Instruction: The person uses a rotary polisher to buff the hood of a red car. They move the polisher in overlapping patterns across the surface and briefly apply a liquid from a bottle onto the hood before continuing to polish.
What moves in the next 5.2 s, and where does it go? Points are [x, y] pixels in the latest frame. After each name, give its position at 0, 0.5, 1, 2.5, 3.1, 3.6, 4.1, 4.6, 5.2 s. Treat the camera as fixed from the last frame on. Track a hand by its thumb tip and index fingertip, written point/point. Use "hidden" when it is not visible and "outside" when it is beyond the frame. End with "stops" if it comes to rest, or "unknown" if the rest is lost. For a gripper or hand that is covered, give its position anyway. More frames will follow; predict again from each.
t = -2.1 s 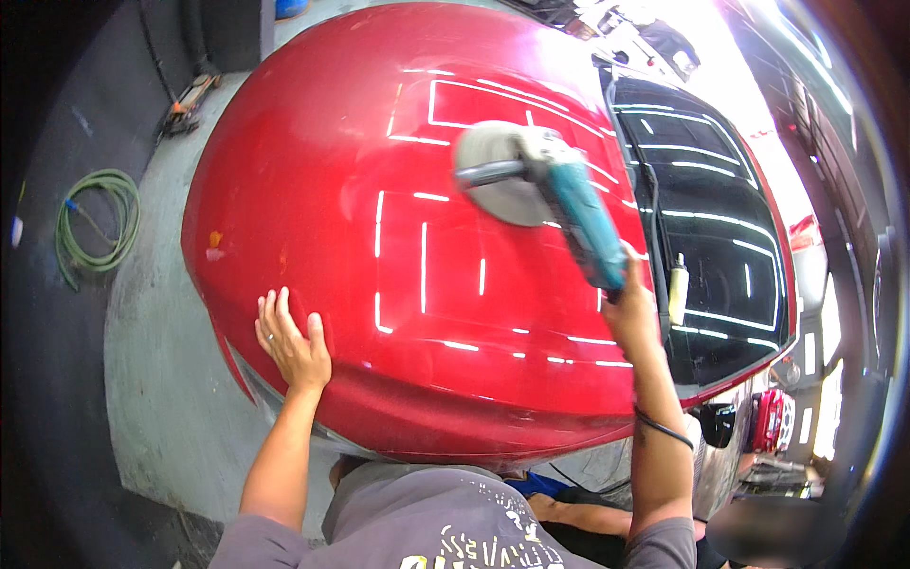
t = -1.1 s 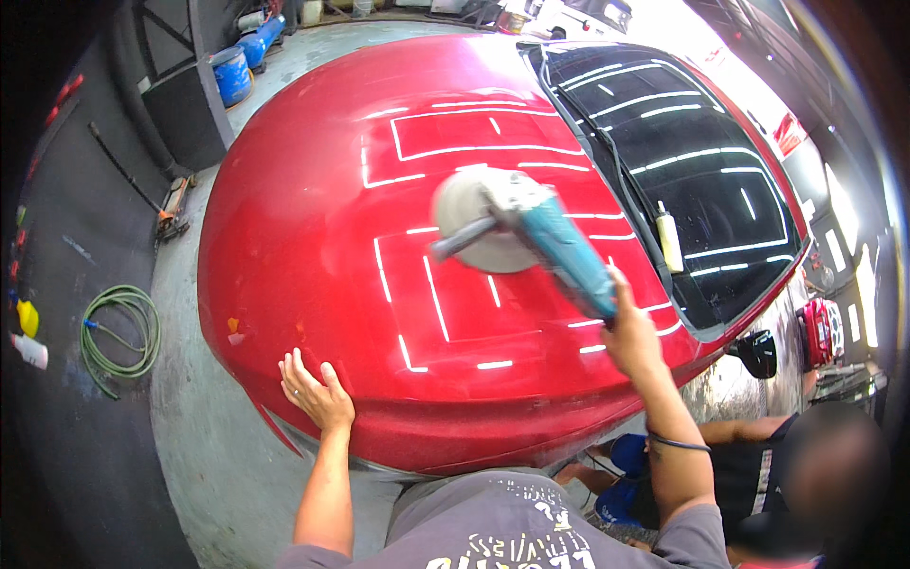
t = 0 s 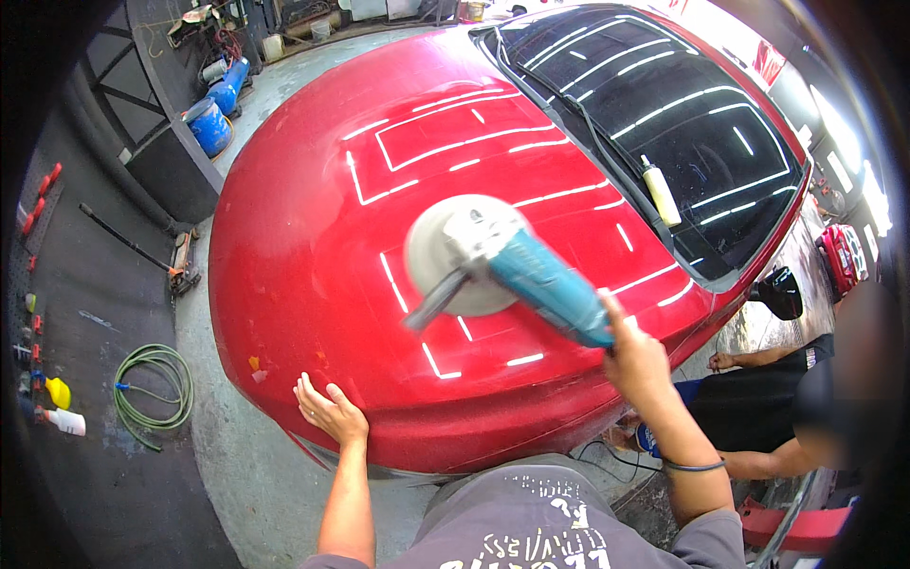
teal rotary polisher: [509, 267] [485, 263] [615, 238] [542, 136] [468, 212] [438, 254] [603, 278] [400, 347] [625, 302]
right hand: [613, 352]/[607, 290] [595, 343]/[583, 283] [673, 336]/[686, 280] [613, 203]/[603, 158] [562, 279]/[543, 222] [545, 327]/[532, 268] [645, 388]/[668, 333] [511, 427]/[489, 363] [648, 427]/[671, 365]

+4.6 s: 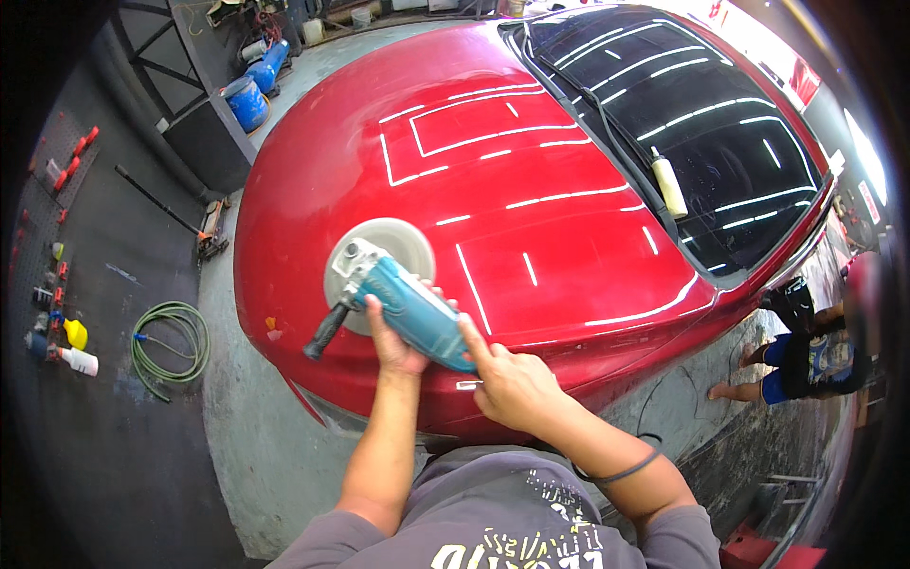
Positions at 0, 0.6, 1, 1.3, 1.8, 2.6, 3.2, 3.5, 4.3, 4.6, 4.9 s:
teal rotary polisher: [391, 292] [616, 275] [554, 310] [397, 343] [617, 351] [435, 382] [561, 365] [707, 339] [669, 349] [701, 338] [638, 369]
left hand: [362, 295]/[421, 277] [621, 272]/[637, 285] [557, 317]/[587, 314] [371, 355]/[422, 321] [625, 362]/[640, 363] [409, 396]/[459, 364] [563, 374]/[589, 366] [722, 344]/[721, 349] [690, 360]/[685, 349] [720, 352]/[716, 350] [663, 385]/[654, 364]
right hand: [490, 383]/[472, 315] [632, 405]/[663, 345] [609, 427]/[628, 357] [497, 437]/[493, 362] [622, 477]/[656, 422] [523, 483]/[526, 408] [598, 489]/[625, 423] [702, 459]/[722, 417] [695, 459]/[712, 401] [711, 454]/[732, 402] [680, 478]/[687, 416]

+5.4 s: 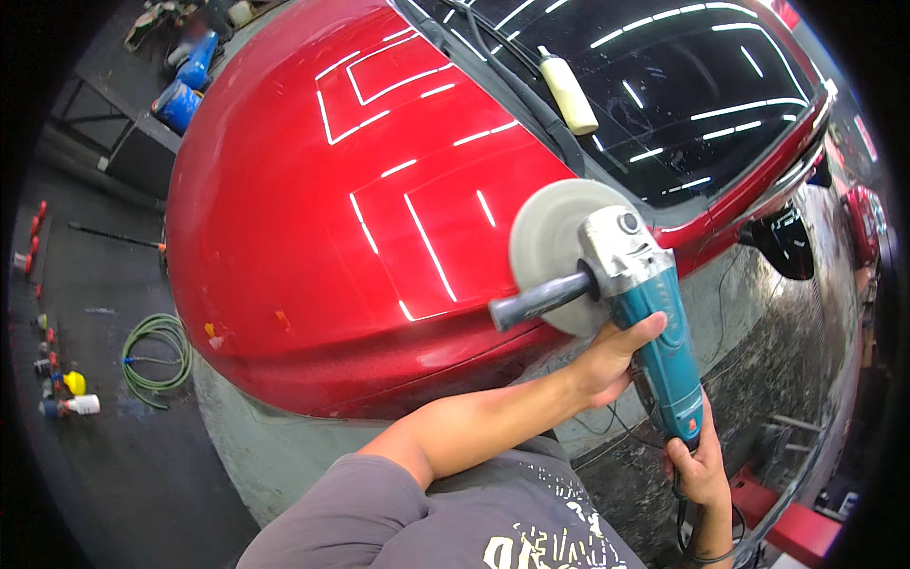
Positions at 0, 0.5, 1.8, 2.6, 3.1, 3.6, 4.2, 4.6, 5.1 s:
teal rotary polisher: [634, 290] [546, 189] [376, 360] [495, 379] [282, 391] [546, 309] [520, 136] [517, 114] [635, 293]
left hand: [651, 316]/[661, 311] [519, 125]/[570, 139] [363, 393]/[426, 343] [497, 426]/[535, 388] [258, 409]/[310, 366] [555, 342]/[586, 333] [533, 123]/[573, 142] [529, 99]/[569, 121] [653, 314]/[665, 315]
right hand: [665, 446]/[690, 386] [600, 282]/[611, 230] [488, 491]/[503, 403] [546, 519]/[586, 446] [377, 493]/[377, 412] [588, 464]/[613, 419] [620, 257]/[625, 225] [622, 231]/[626, 198] [649, 444]/[664, 412]

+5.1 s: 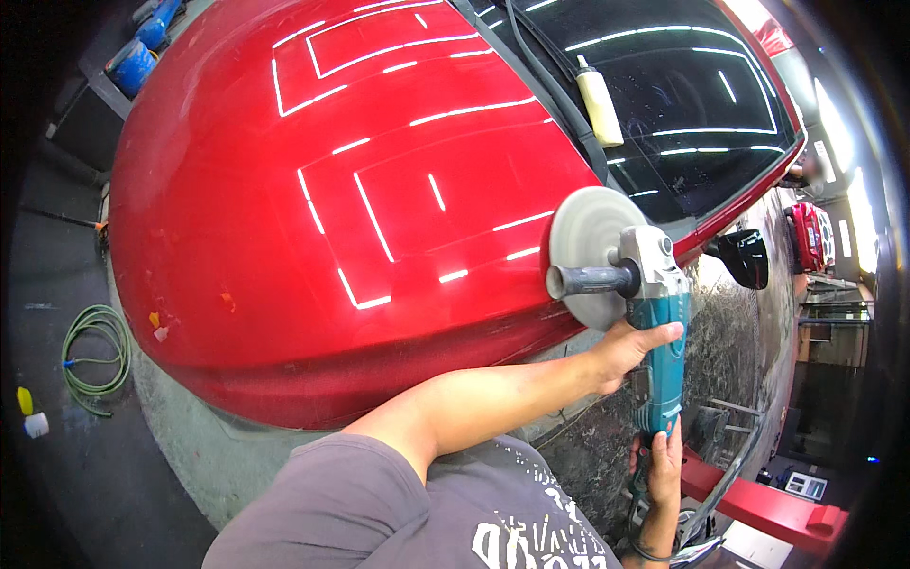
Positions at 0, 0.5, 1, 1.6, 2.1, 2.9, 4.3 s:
teal rotary polisher: [648, 302] [365, 293] [328, 238] [384, 120] [186, 248] [416, 116] [439, 238]
left hand: [676, 325]/[673, 322] [344, 308]/[421, 272] [306, 228]/[374, 199] [416, 132]/[448, 134] [186, 254]/[243, 214] [447, 132]/[470, 127] [451, 288]/[482, 256]
right hand: [660, 429]/[662, 401] [467, 424]/[494, 349] [451, 399]/[470, 310] [492, 295]/[508, 222] [308, 341]/[275, 274] [519, 295]/[542, 224] [526, 414]/[566, 350]

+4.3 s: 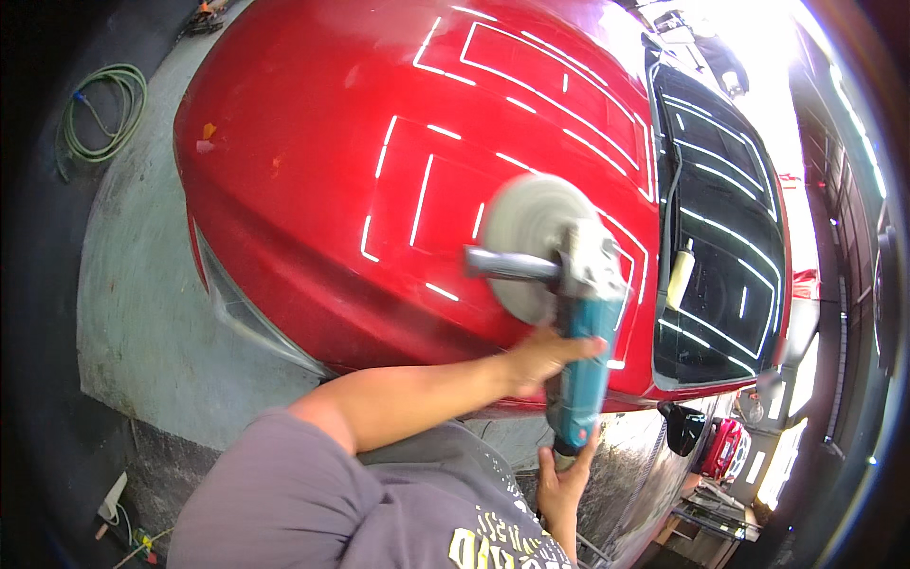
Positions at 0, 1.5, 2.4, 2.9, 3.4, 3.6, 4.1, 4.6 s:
teal rotary polisher: [580, 302] [543, 363] [589, 261] [662, 148] [658, 135] [642, 175] [544, 125] [644, 129]
left hand: [601, 346]/[602, 333] [555, 421]/[564, 401] [615, 297]/[610, 291] [683, 155]/[677, 172] [681, 140]/[677, 159] [671, 184]/[663, 192] [579, 130]/[575, 139] [609, 224]/[603, 216]
right hand: [542, 451]/[600, 420] [514, 483]/[563, 455] [579, 410]/[625, 378] [674, 253]/[693, 237] [675, 237]/[690, 225] [650, 299]/[675, 276] [600, 278]/[628, 220] [660, 220]/[690, 191]

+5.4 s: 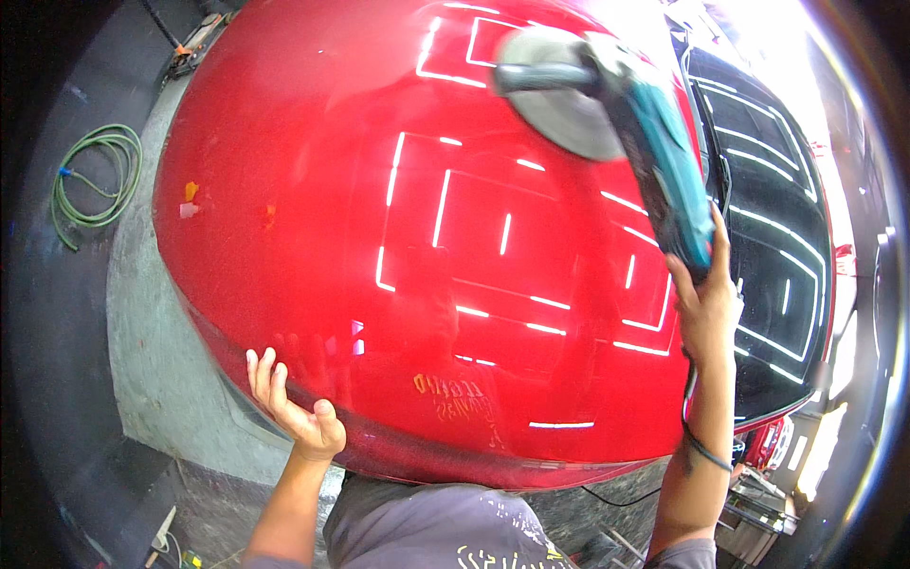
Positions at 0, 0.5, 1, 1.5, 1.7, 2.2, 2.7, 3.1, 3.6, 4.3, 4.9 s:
teal rotary polisher: [637, 125] [689, 224] [547, 265] [708, 310] [680, 302] [570, 293] [663, 384] [435, 414] [627, 431] [608, 472] [518, 404]
left hand: [323, 403]/[276, 362] [326, 402]/[279, 359] [317, 415]/[274, 365] [319, 410]/[276, 361] [320, 410]/[276, 358] [301, 418]/[256, 362] [327, 411]/[289, 377] [416, 459]/[481, 412] [637, 464]/[640, 433] [611, 514]/[618, 480] [483, 397]/[537, 353]
right hand: [678, 261]/[719, 210] [685, 372]/[731, 333] [595, 428]/[656, 370] [673, 439]/[720, 414] [644, 450]/[703, 412] [592, 454]/[654, 406] [611, 503]/[669, 482] [502, 506]/[539, 476] [589, 529]/[651, 494] [567, 557]/[621, 523] [506, 510]/[571, 445]

